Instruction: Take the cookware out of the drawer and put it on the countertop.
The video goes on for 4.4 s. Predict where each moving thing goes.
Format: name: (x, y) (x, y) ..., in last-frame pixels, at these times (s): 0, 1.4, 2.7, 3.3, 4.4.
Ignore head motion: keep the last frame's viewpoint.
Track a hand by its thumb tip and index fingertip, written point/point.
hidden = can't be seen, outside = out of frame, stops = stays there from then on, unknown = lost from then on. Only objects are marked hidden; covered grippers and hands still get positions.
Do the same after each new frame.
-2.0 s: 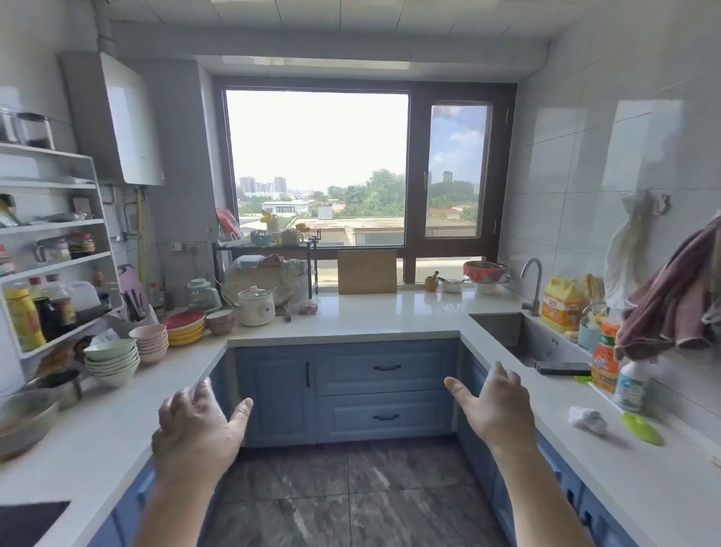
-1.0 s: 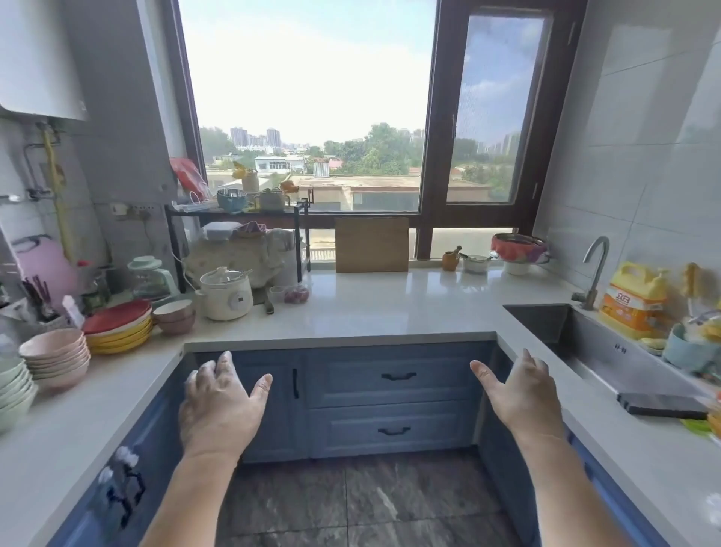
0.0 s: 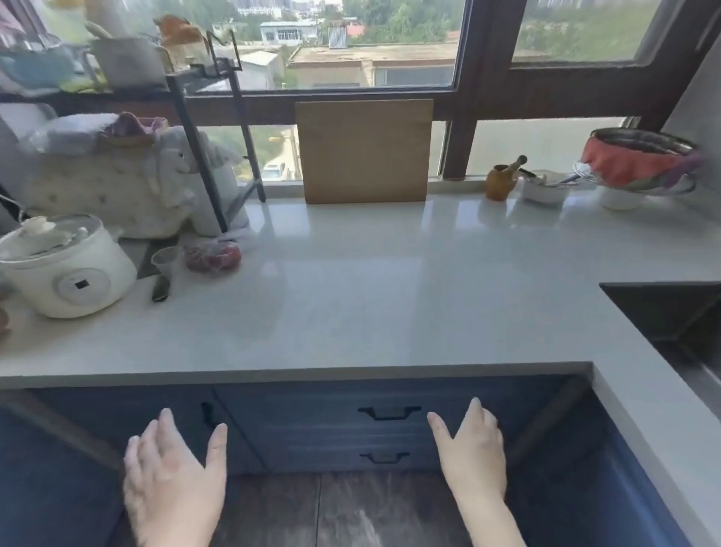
blue drawer with wire rack: (389, 413) (403, 452) (388, 527) (403, 523) (403, 523)
stainless steel pot with black handles: hidden (457, 434) (457, 434) (457, 434) (455, 500)
left hand: (221, 428)/(162, 416) (287, 426)/(253, 404) outside (395, 516)/(364, 457) (411, 481)/(420, 408)
right hand: (435, 411)/(481, 397) (364, 485)/(380, 458) outside (530, 532)/(569, 479) (519, 536)/(537, 454)

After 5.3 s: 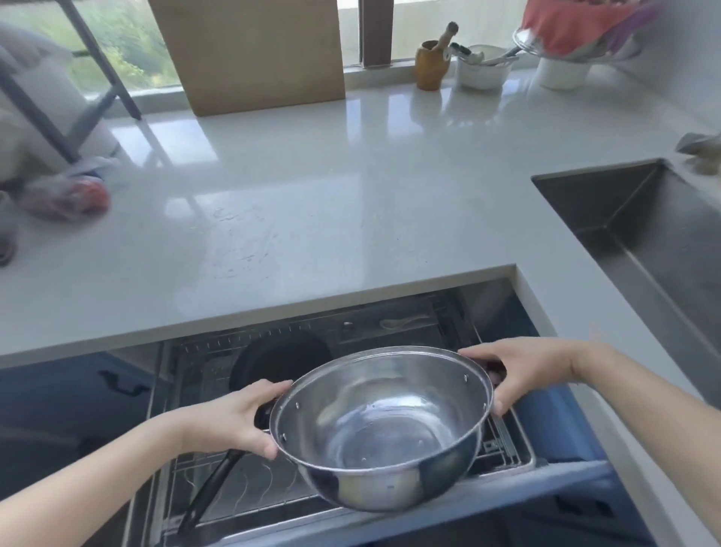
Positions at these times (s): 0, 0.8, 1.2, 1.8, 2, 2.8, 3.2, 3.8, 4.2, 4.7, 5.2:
stainless steel pot with black handles: (383, 426) (405, 252) (412, 227) (414, 195) stops
black frying pan: (276, 363) (276, 363) (276, 363) (276, 363) (276, 363) (284, 381) (284, 378) (300, 397) (299, 414) (239, 318) (214, 247)
left hand: (285, 461)/(298, 381) (325, 272)/(328, 194) (341, 240)/(338, 174) (278, 360)/(252, 305) (257, 437)/(216, 388) (270, 441)/(234, 385) (260, 436)/(238, 380) (252, 465)/(237, 384) (225, 504)/(212, 385) (167, 401)/(149, 296) (162, 301)/(152, 234)
right hand: (486, 418)/(447, 375) (486, 266)/(460, 201) (478, 231)/(459, 187) (412, 351)/(412, 288) (376, 406)/(371, 340) (331, 402)/(320, 342) (331, 400)/(310, 341) (350, 428)/(336, 353) (367, 464)/(363, 362) (294, 383)/(290, 275) (257, 279)/(256, 220)

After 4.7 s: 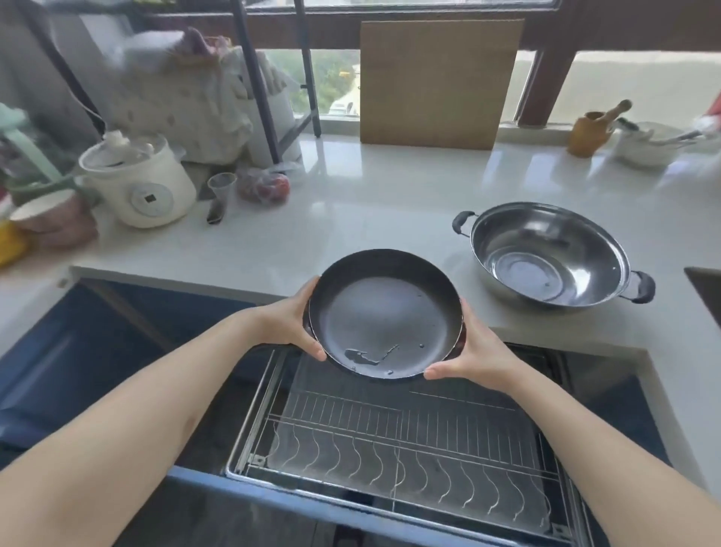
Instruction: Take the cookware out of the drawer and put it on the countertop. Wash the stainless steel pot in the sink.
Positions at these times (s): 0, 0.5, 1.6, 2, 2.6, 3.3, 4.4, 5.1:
blue drawer with wire rack: (406, 445) (406, 445) (406, 445) (408, 426) (403, 427) (414, 396) (411, 347) (443, 323)
black frying pan: (385, 314) (369, 262) (372, 240) stops
left hand: (321, 356)/(324, 277) (323, 282)/(323, 230) (327, 362)/(304, 304) (284, 531)/(213, 490) (302, 490)/(222, 479) (324, 385)/(264, 373) (350, 339)/(317, 328) (493, 256)/(490, 199)
right hand: (423, 379)/(436, 293) (394, 288)/(404, 240) (442, 380)/(490, 332) outside (507, 544)/outside (498, 419)/(561, 438) (488, 361)/(540, 351) (617, 323)/(708, 296)

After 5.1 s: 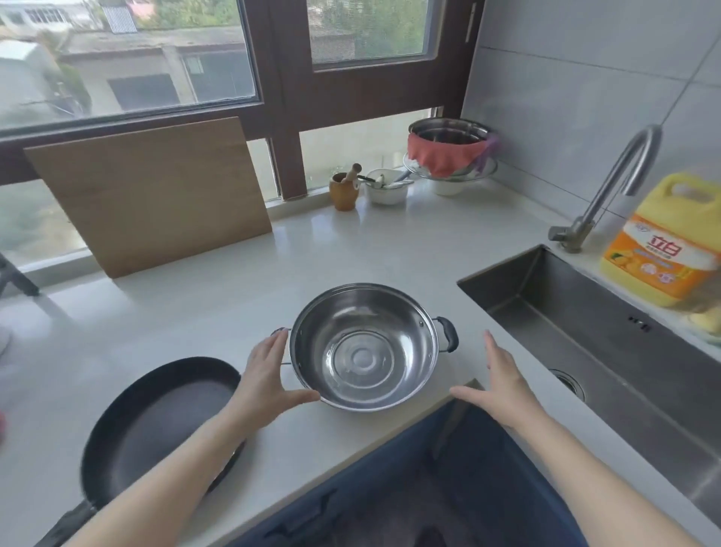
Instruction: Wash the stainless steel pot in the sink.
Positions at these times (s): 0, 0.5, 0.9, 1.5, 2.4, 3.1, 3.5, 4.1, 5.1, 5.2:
stainless steel pot with black handles: (364, 346) (364, 349) (395, 305) (576, 298) (547, 354) (548, 352) (548, 352) (545, 352) (572, 297) (581, 293)
left hand: (322, 391)/(289, 324) (309, 384)/(293, 307) (345, 323)/(334, 265) (513, 289)/(536, 242) (497, 339)/(517, 304) (568, 232)/(558, 238) (558, 236)/(555, 242) (496, 337)/(515, 304) (521, 274)/(562, 235) (525, 279)/(558, 236)
right hand: (449, 391)/(487, 330) (431, 370)/(417, 297) (455, 331)/(447, 260) (631, 338)/(665, 288) (582, 388)/(616, 355) (581, 387)/(616, 353) (580, 388)/(616, 356) (582, 394)/(611, 358) (604, 357)/(649, 314) (626, 346)/(665, 295)

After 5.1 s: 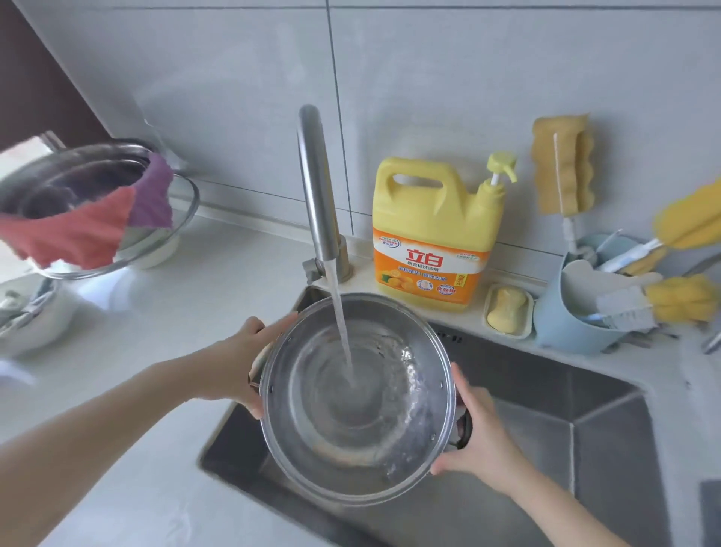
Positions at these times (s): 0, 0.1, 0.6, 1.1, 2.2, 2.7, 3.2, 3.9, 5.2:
stainless steel pot with black handles: (358, 398) (364, 391) (367, 389) (418, 375) (447, 385) (366, 431) (336, 348) (341, 406) (468, 312)
left hand: (269, 417)/(299, 312) (277, 425)/(295, 314) (274, 413)/(299, 298) (331, 418)/(315, 314) (355, 427)/(346, 315) (251, 413)/(293, 343) (241, 389)/(246, 270) (230, 409)/(279, 308) (323, 355)/(266, 281)
right hand: (432, 480)/(450, 364) (446, 460)/(454, 340) (454, 466)/(463, 342) (504, 447)/(531, 350) (556, 462)/(555, 333) (483, 462)/(436, 383) (420, 410)/(430, 294) (441, 479)/(429, 363) (611, 400)/(699, 348)

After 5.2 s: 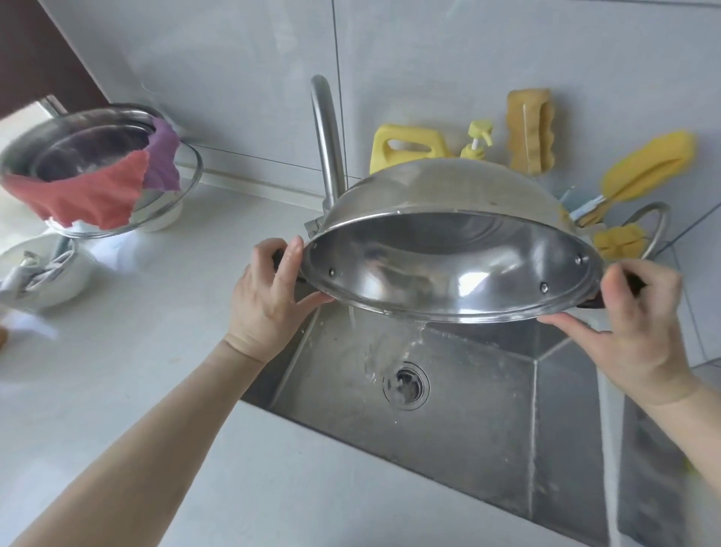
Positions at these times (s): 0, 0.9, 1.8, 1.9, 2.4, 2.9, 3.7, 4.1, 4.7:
stainless steel pot with black handles: (451, 242) (407, 332) (386, 300) (400, 314) (360, 336) (437, 285) (393, 314) (334, 301) (389, 285)
left hand: (334, 288)/(297, 219) (325, 365)/(330, 271) (308, 343)/(303, 248) (314, 356)/(320, 266) (276, 348)/(303, 255) (345, 314)/(334, 245) (318, 347)/(295, 302) (269, 342)/(240, 304) (314, 321)/(294, 265)
right hand: (552, 305)/(603, 255) (494, 364)/(476, 269) (471, 324)/(453, 228) (493, 328)/(459, 237) (438, 385)/(438, 295) (525, 346)/(560, 269) (479, 368)/(488, 282) (421, 337)/(415, 259) (468, 330)/(472, 253)

